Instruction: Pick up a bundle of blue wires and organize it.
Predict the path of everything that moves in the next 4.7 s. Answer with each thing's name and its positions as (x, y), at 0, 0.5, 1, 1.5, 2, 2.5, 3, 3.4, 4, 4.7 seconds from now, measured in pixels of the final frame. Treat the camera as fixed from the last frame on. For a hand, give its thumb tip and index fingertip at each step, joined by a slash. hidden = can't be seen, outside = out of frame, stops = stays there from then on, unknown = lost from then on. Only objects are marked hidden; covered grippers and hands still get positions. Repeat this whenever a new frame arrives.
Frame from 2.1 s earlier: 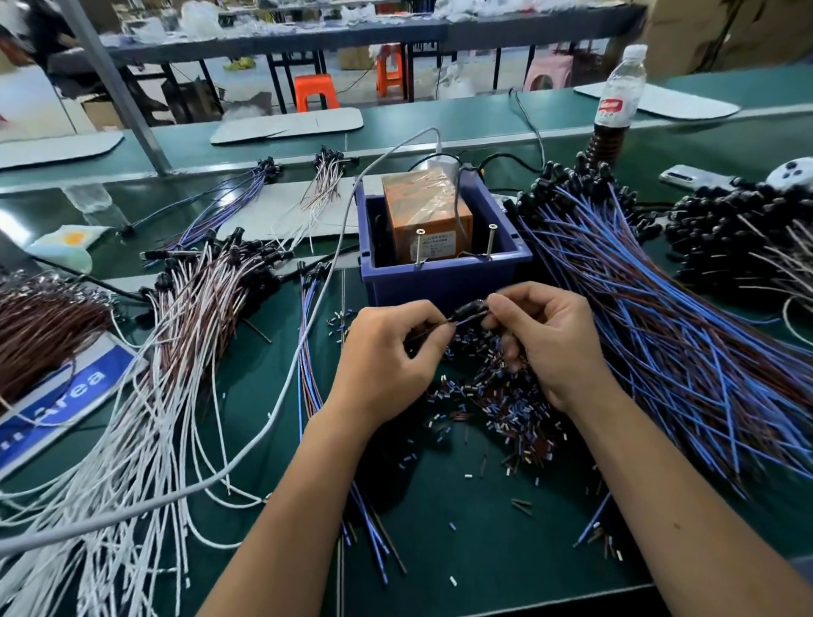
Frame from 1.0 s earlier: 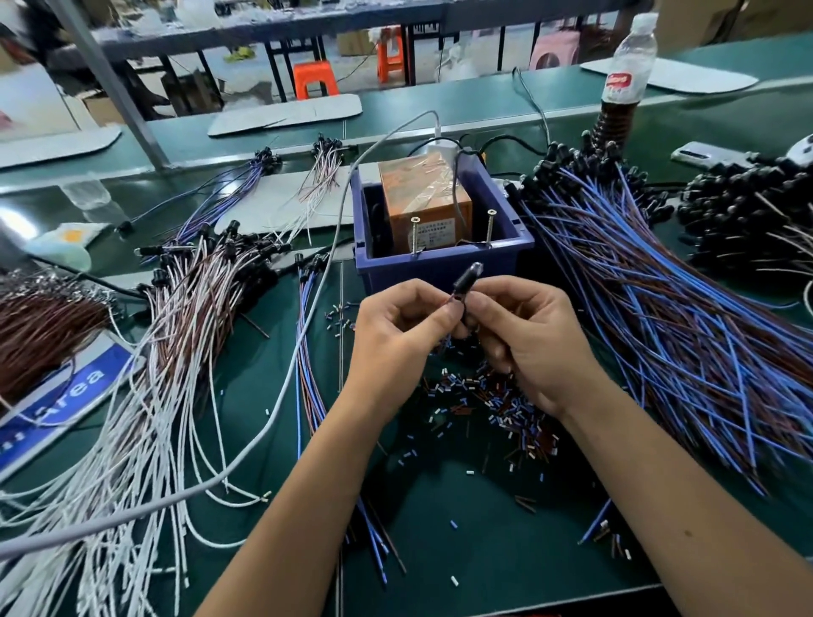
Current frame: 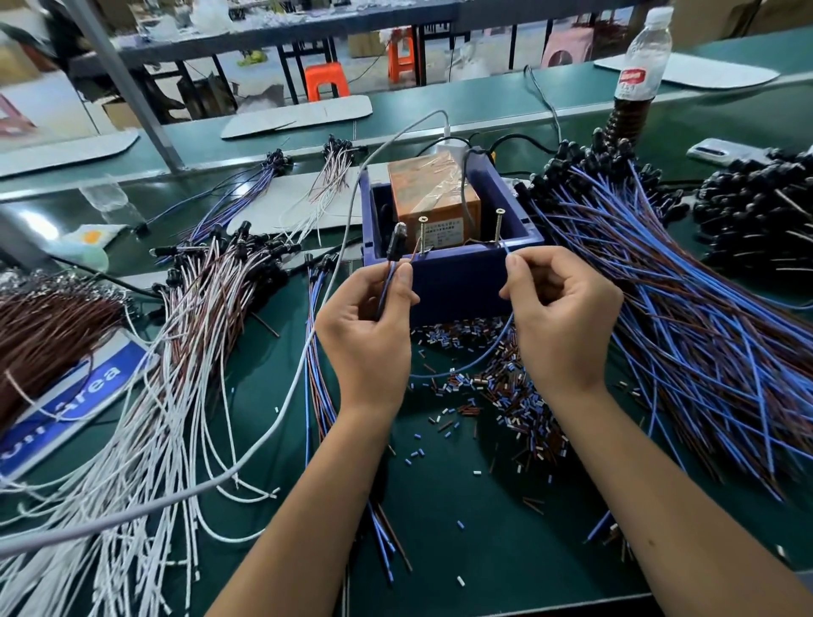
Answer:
blue and brown wire with bulb socket: (445, 374) (444, 376) (460, 370) (683, 236) (710, 108) (660, 267) hidden hidden hidden hidden
blue and brown wire with bulb socket: hidden hidden hidden hidden hidden hidden hidden hidden (330, 348) (319, 292)
left hand: (402, 270)/(410, 277) (400, 270)/(410, 291) (405, 257)/(416, 269) (627, 176)/(673, 196) (668, 65)/(667, 78) (634, 219)/(572, 216) (649, 241)/(641, 253) (391, 365)/(392, 398) (311, 289)/(304, 280) (254, 213)/(263, 210)
right hand: (520, 252)/(508, 266) (518, 251)/(506, 263) (547, 252)/(536, 266) outside outside/(803, 202) (633, 289)/(685, 265) (635, 289)/(702, 239) (449, 348)/(434, 369) (344, 339)/(349, 347) (333, 312)/(329, 300)

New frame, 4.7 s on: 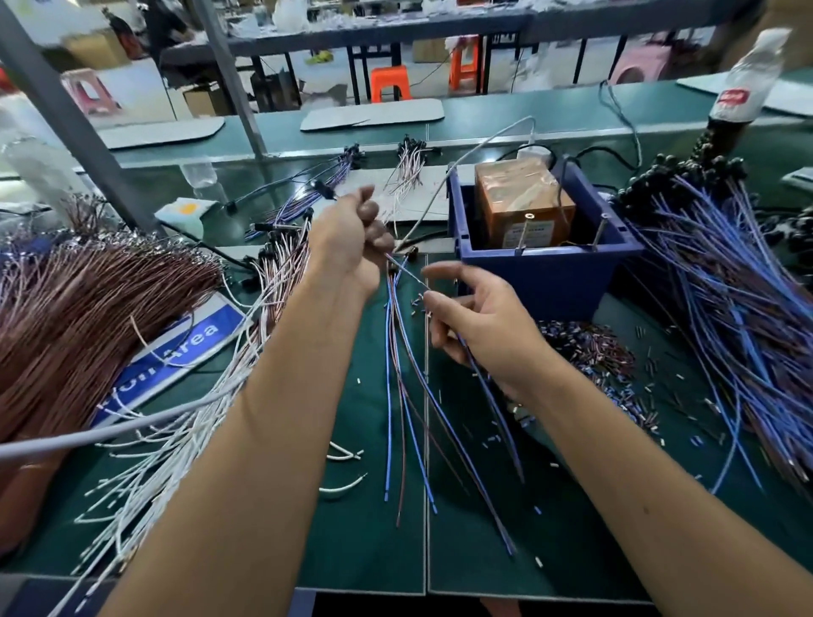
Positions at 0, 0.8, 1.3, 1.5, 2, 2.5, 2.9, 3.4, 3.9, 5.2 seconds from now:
blue and brown wire with bulb socket: (412, 276) (510, 324) (506, 384) (504, 385) (490, 415) (489, 420) (488, 423) (485, 423) (491, 416) (521, 382)
left hand: (360, 197)/(371, 195) (519, 205)/(544, 228) (579, 300)/(582, 292) (574, 295)/(572, 298) (559, 302)/(559, 315) (556, 315)/(560, 315) (556, 317)/(562, 320) (553, 315)/(554, 321) (557, 311)/(559, 317) (492, 249)/(504, 271)
right hand: (426, 295)/(422, 284) (594, 265)/(553, 282) (539, 310)/(548, 353) (538, 313)/(550, 355) (581, 283)/(571, 291) (574, 289)/(573, 296) (575, 291)/(568, 292) (567, 296)/(565, 301) (580, 283)/(579, 292) (582, 285)/(575, 313)

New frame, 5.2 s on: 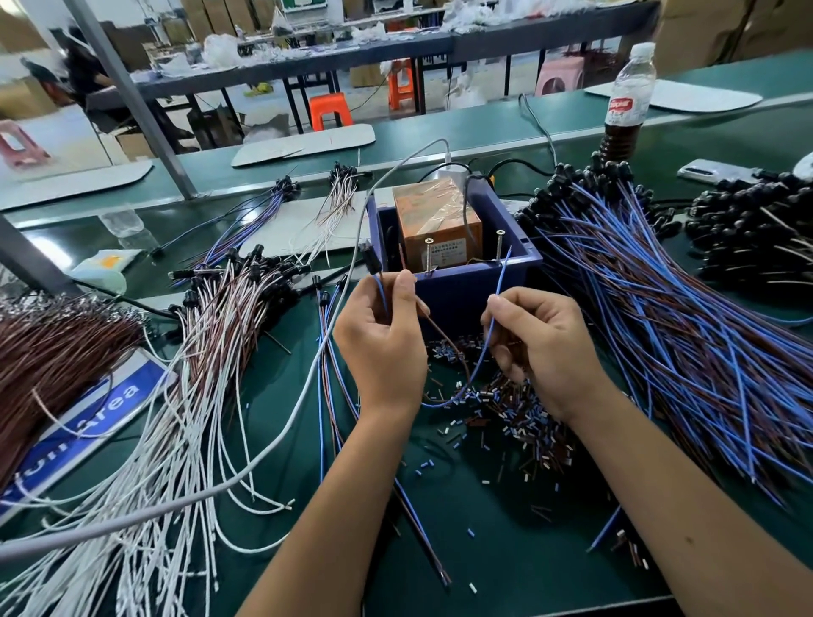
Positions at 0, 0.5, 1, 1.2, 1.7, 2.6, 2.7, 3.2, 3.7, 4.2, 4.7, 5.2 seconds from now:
blue and brown wire with bulb socket: (445, 403) (448, 418) (449, 414) (465, 406) (665, 302) (636, 260) (639, 269) hidden hidden hidden hidden hidden
blue and brown wire with bulb socket: hidden hidden hidden hidden hidden hidden hidden hidden hidden hidden (325, 343) (321, 322)
left hand: (401, 276)/(415, 296) (425, 283)/(435, 304) (414, 282)/(426, 300) (417, 281)/(430, 301) (613, 183)/(659, 207) (600, 204)/(598, 205) (598, 214)/(600, 199) (597, 308)/(603, 306) (342, 379)/(340, 383) (320, 321)/(312, 313) (311, 303)/(320, 307) (215, 228)/(248, 232)
right hand: (490, 299)/(487, 328) (485, 306)/(489, 337) (488, 305)/(492, 336) (501, 295)/(505, 330) outside (609, 301)/(676, 247) (600, 311)/(676, 245) (614, 310)/(702, 248) (370, 372)/(373, 374) (312, 383)/(337, 381) (297, 364)/(336, 364) (363, 356)/(343, 337)

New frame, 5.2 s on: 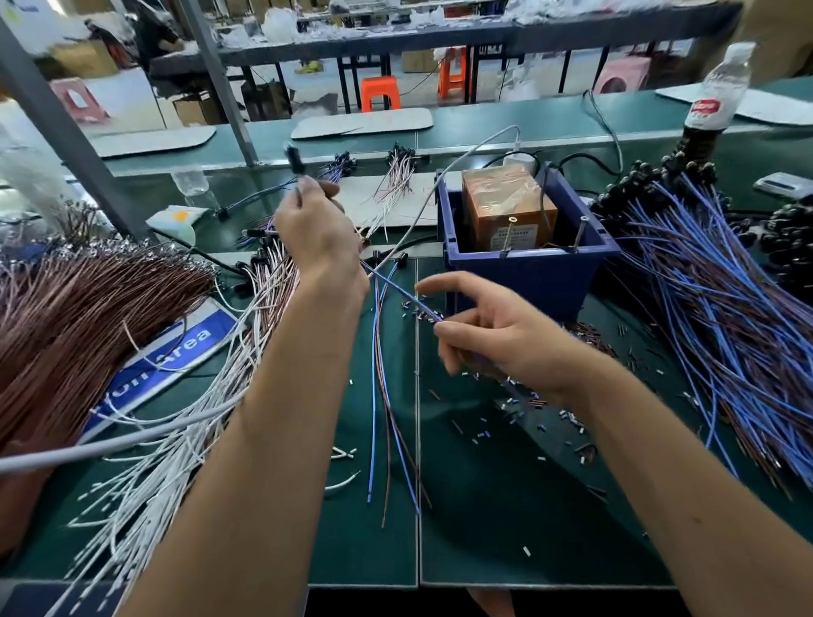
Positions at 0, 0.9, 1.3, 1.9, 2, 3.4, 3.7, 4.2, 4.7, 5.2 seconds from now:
blue and brown wire with bulb socket: (396, 288) (524, 323) (523, 344) (537, 333) (541, 334) (535, 380) (536, 382) (519, 356) (519, 365) (516, 366)
left hand: (307, 188)/(337, 195) (504, 260)/(510, 279) (530, 272)/(532, 273) (547, 290)/(552, 294) (553, 295)/(555, 301) (539, 290)/(543, 295) (534, 290)/(537, 299) (480, 261)/(483, 263) (489, 264)/(499, 269) (485, 265)/(496, 274)
right hand: (436, 323)/(418, 304) (537, 289)/(516, 316) (517, 306)/(529, 346) (579, 261)/(561, 269) (574, 266)/(564, 268) (558, 280)/(553, 280) (559, 278)/(559, 281) (594, 259)/(585, 264) stops

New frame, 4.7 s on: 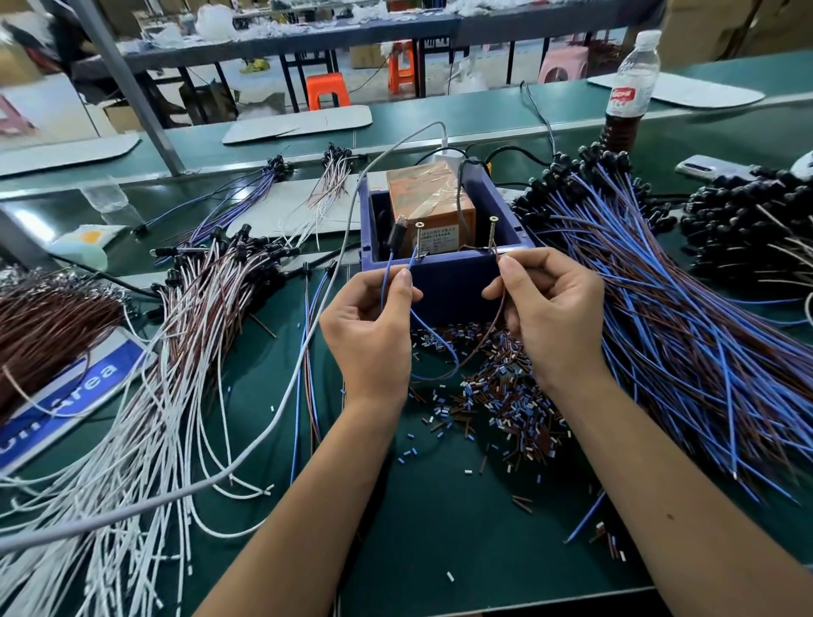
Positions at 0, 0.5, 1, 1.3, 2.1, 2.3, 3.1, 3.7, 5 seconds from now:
blue and brown wire with bulb socket: (442, 375) (438, 377) (436, 374) (516, 394) (705, 178) (646, 245) hidden hidden hidden
blue and brown wire with bulb socket: hidden hidden hidden hidden hidden hidden hidden (313, 323) (374, 297)
left hand: (403, 273)/(411, 278) (398, 274)/(407, 283) (387, 275)/(397, 282) (452, 230)/(481, 244) (637, 131)/(621, 137) (607, 211)/(613, 201) (468, 384)/(470, 400) (284, 302)/(279, 309) (305, 219)/(319, 248)
right hand: (507, 259)/(500, 266) (506, 260)/(499, 268) (509, 258)/(501, 265) (570, 249)/(559, 260) (781, 240)/(762, 271) (630, 313)/(706, 267) (486, 296)/(505, 321) (314, 351)/(323, 359) (507, 258)/(479, 267)

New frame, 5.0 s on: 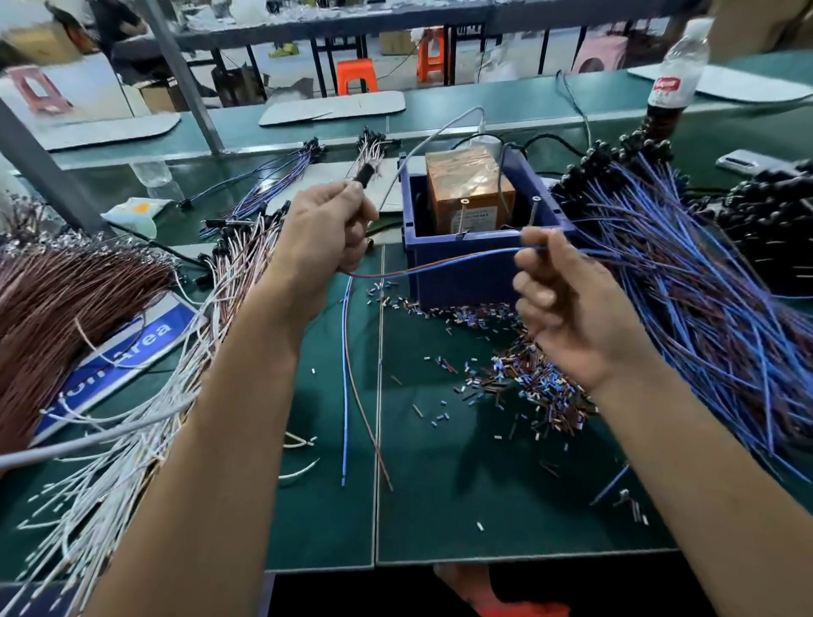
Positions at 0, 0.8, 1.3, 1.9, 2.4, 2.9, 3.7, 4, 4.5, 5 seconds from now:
blue and brown wire with bulb socket: (419, 268) (469, 380) (474, 408) (479, 415) (488, 417) (507, 412) (507, 395) (497, 354) (493, 354) (489, 356)
left hand: (357, 192)/(370, 220) (497, 255)/(501, 272) (506, 285)/(494, 278) (512, 292)/(497, 286) (526, 300)/(496, 291) (532, 300)/(533, 299) (524, 287)/(523, 286) (463, 251)/(457, 242) (438, 253)/(448, 243) (442, 253)/(456, 241)
right hand: (549, 236)/(523, 242) (487, 285)/(492, 325) (489, 303)/(490, 311) (515, 275)/(508, 284) (528, 270)/(515, 278) (557, 246)/(541, 257) (540, 259)/(527, 266) (555, 245)/(550, 245) (564, 253)/(555, 233) (556, 253)/(552, 221)

